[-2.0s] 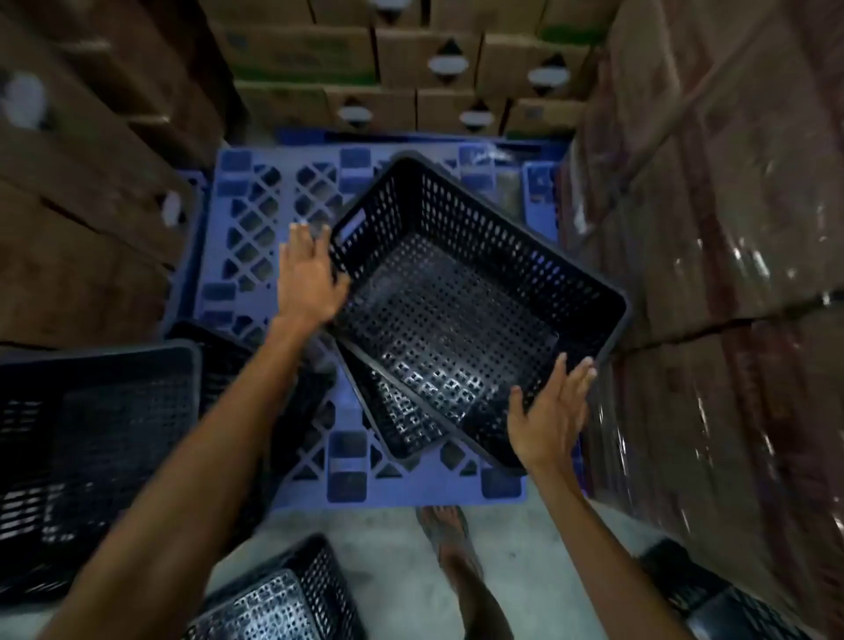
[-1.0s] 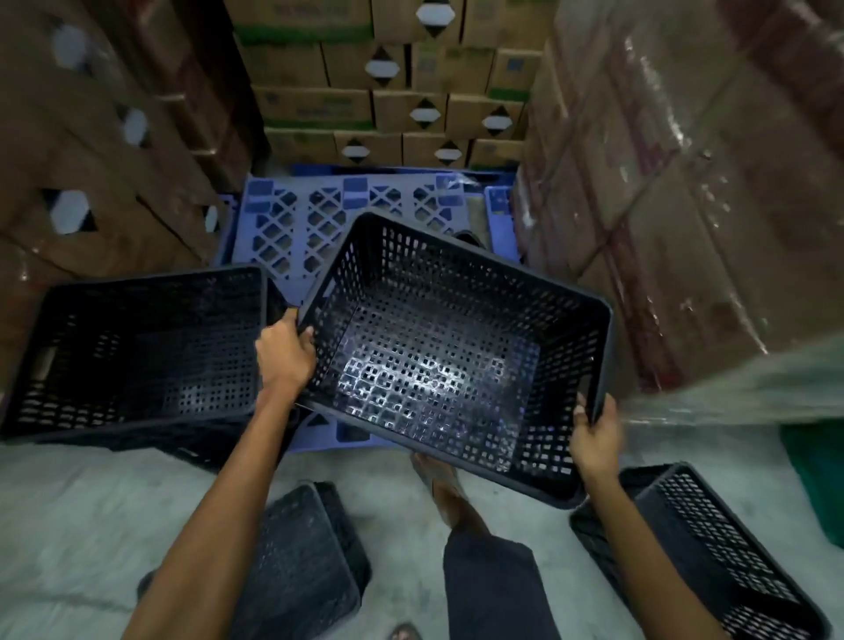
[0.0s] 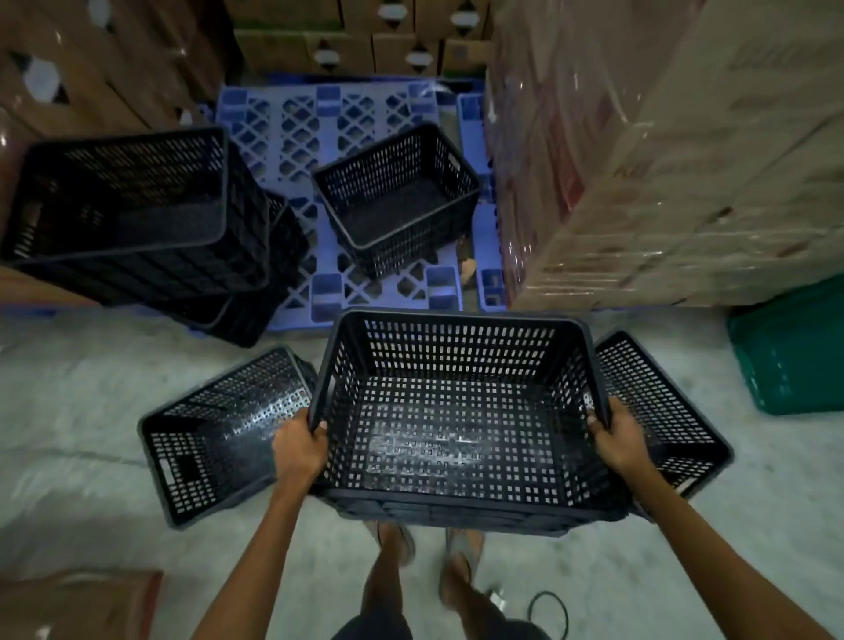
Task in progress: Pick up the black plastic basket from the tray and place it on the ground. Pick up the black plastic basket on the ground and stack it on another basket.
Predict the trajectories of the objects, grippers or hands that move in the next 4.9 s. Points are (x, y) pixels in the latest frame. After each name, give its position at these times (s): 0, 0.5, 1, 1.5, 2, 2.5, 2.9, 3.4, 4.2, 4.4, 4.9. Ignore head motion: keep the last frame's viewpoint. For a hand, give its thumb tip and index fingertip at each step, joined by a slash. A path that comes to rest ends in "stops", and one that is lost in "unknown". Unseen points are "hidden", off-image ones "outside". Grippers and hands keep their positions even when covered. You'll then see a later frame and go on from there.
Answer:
black plastic basket: (459, 420) (459, 462) (454, 419) (454, 415) (449, 418) (449, 418) (449, 418) (449, 418) (449, 418) hidden hidden
black plastic basket: (653, 422) (653, 422) (653, 422) (653, 422) (653, 422) (653, 422) (653, 422) (612, 420) (655, 441) (573, 454) (462, 445)
left hand: (322, 424)/(315, 423) (352, 479)/(347, 477) (376, 447)/(372, 445) (386, 452)/(374, 445) (415, 460)/(405, 447) (564, 446)/(558, 428) (624, 395)/(622, 382) (580, 366)/(571, 358) (591, 368)/(576, 364) (488, 399)/(473, 399) (359, 442)/(355, 455)
right hand: (592, 419)/(594, 407) (551, 445)/(554, 437) (531, 421)/(533, 419) (525, 424)/(536, 412) (490, 452)/(496, 426) (637, 500)/(656, 475) (714, 490)/(728, 482) (692, 485)/(706, 492) (840, 536)/(832, 543) (752, 515)/(743, 516) (570, 424)/(575, 426)

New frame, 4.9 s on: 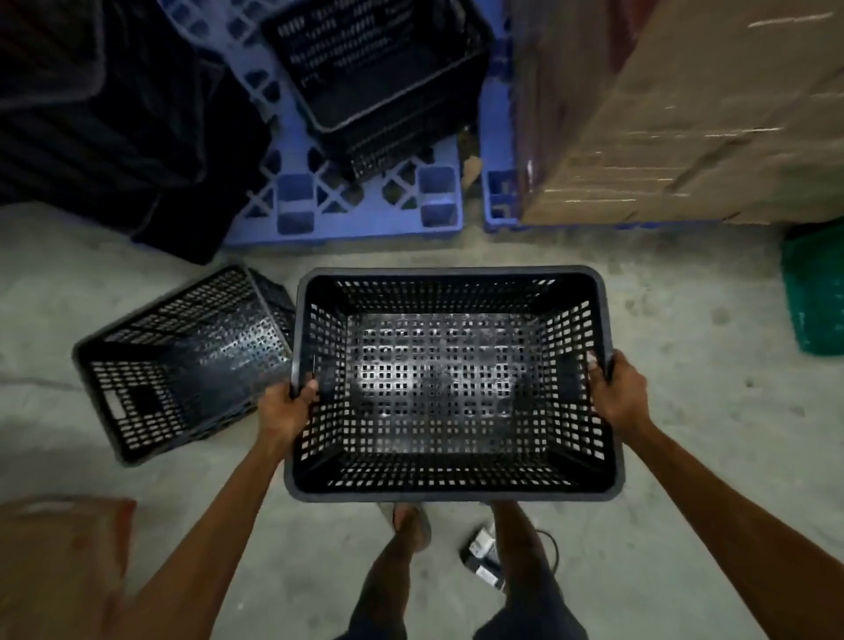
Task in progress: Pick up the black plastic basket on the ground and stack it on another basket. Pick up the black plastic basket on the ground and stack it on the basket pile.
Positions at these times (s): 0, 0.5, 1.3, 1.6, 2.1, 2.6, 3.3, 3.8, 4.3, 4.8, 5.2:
black plastic basket: (452, 384) (447, 352) (455, 358) (454, 356) (450, 352) (445, 345) (448, 350) (451, 351) (513, 338) stops
left hand: (315, 381)/(311, 396) (325, 357)/(322, 368) (335, 349)/(330, 345) (334, 347)/(329, 340) (331, 349)/(327, 339) (333, 347)/(320, 344) (338, 361)/(319, 339) (347, 364)/(336, 319) (233, 433)/(196, 403) (104, 431)/(88, 424) (125, 429)/(128, 434)
right hand: (593, 364)/(599, 365) (571, 320)/(577, 319) (581, 316)/(586, 313) (581, 317)/(585, 311) (577, 317)/(580, 313) (580, 317)/(586, 309) (577, 316)/(592, 296) (568, 330)/(585, 295) (316, 380)/(316, 324) (249, 343)/(267, 314) (270, 326)/(281, 322)

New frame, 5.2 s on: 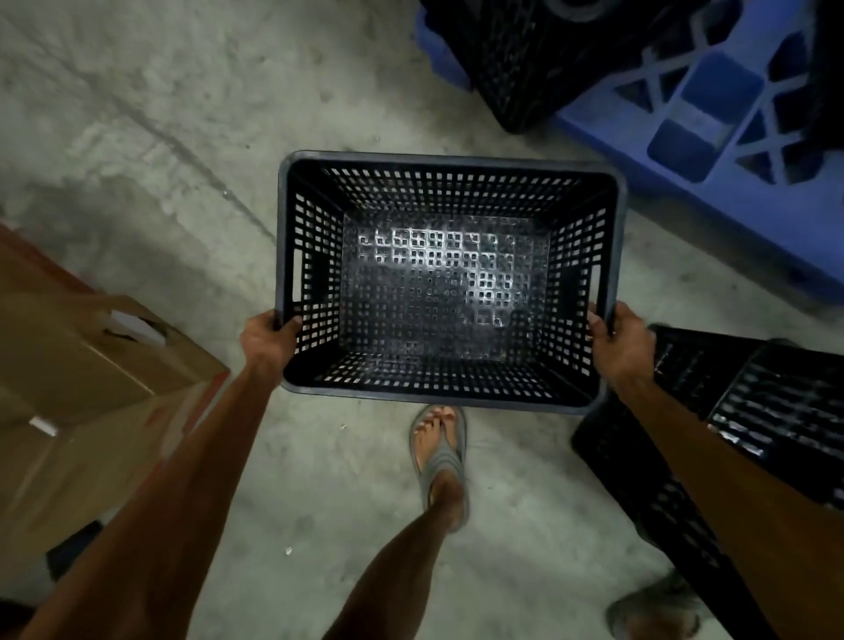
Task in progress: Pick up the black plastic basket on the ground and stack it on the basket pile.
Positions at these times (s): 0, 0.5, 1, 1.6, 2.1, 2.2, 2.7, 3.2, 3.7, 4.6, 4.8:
black plastic basket: (448, 281) (476, 345) hidden outside outside outside outside outside outside outside outside
left hand: (298, 321)/(296, 326) outside unknown
right hand: (595, 313)/(601, 311) outside unknown

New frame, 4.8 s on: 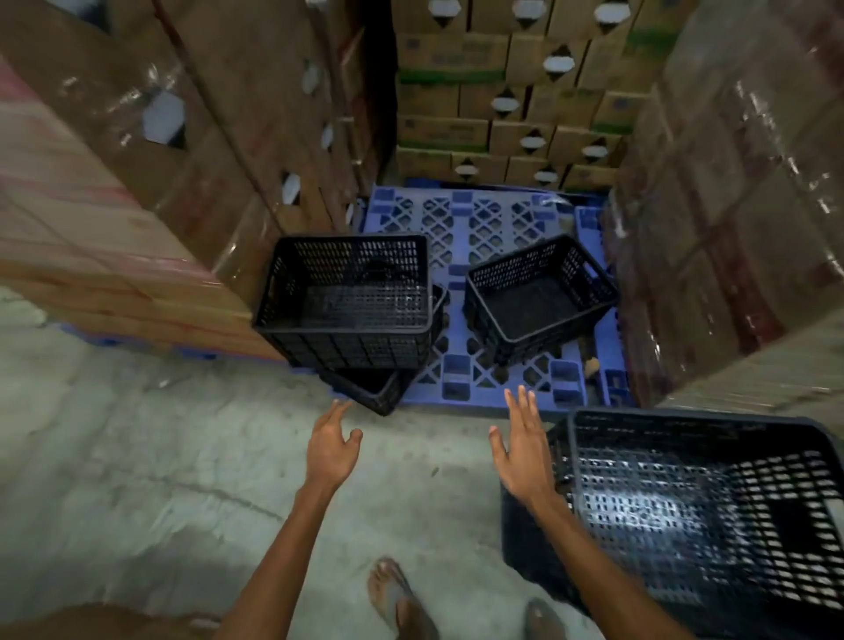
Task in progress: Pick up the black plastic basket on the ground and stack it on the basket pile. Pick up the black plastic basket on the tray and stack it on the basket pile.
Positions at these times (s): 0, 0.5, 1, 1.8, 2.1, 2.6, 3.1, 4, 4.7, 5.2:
black plastic basket: (347, 298) (347, 298) (356, 302) (374, 303) (405, 271) (569, 319) (698, 434) (737, 475) stops
left hand: (356, 435)/(348, 405) (268, 359)/(259, 344) (272, 298)/(254, 290) (256, 279)/(255, 289) (239, 250)/(236, 256) (396, 264)/(387, 288) (597, 423)/(584, 453) (689, 500)/(682, 531) (676, 510)/(666, 538) (701, 522)/(695, 456)
right hand: (495, 430)/(511, 392) (417, 347)/(434, 319) (419, 287)/(444, 273) (457, 270)/(458, 272) (525, 261)/(523, 268) outside outside outside outside outside

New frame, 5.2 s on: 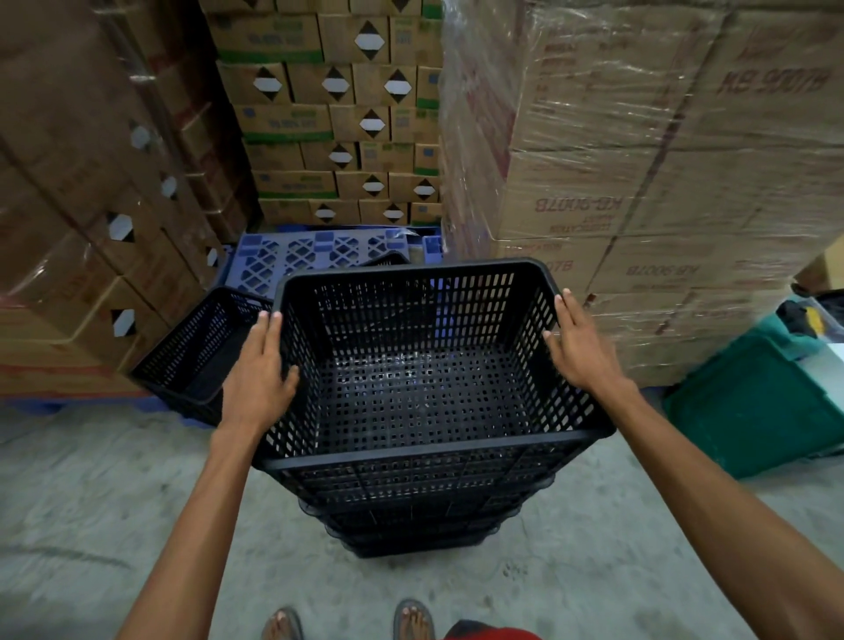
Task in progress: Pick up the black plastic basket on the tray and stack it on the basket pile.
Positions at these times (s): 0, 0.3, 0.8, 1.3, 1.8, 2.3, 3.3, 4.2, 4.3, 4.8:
black plastic basket: (425, 376) (426, 375) (442, 365) stops
black plastic basket: (204, 354) (204, 354) (204, 354) (204, 354) (204, 354) (204, 354) (218, 341) (21, 82) outside outside
left hand: (297, 368)/(273, 315) (313, 375)/(281, 322) (310, 370)/(288, 325) (162, 363)/(150, 336) (48, 403)/(54, 387) (85, 373)/(86, 364) (174, 394)/(173, 397) outside outside outside
right hand: (547, 333)/(560, 298) (536, 337)/(555, 299) (529, 338)/(550, 297) (240, 299)/(254, 265) (115, 337)/(138, 316) (151, 319)/(165, 300) (250, 295)/(258, 297) (137, 10)/(150, 31) outside outside

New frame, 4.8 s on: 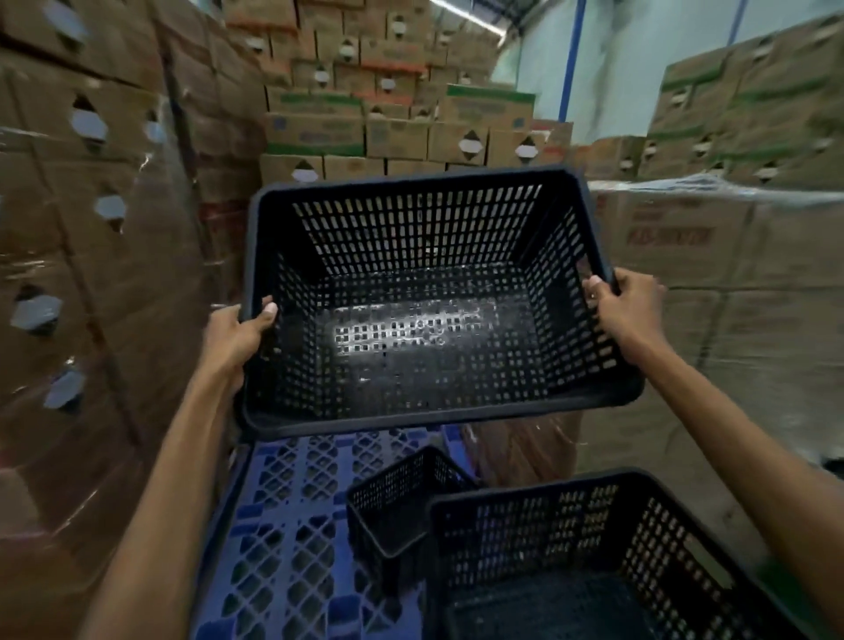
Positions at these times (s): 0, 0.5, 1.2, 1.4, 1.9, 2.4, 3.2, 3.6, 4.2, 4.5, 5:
black plastic basket: (435, 303) (546, 337) (597, 477) (603, 498) (590, 506) (580, 508) (573, 513) (584, 503) stops
left hand: (274, 306)/(274, 307) (407, 300)/(399, 324) (480, 418)/(474, 431) (500, 439)/(496, 453) (517, 482)/(516, 506) (495, 485)/(486, 494) (510, 486)/(462, 413) (522, 439)/(475, 398) (295, 369)/(285, 346) (200, 408)/(204, 390) (207, 515)/(215, 515)
right hand: (593, 276)/(589, 292) (731, 291)/(724, 305) (786, 414)/(803, 388) (799, 432)/(796, 395) (792, 445)/(775, 403) (782, 444)/(757, 400) (749, 450)/(749, 392) (714, 430)/(711, 381) (364, 344)/(371, 309) (278, 388)/(290, 361) (281, 513)/(300, 491)

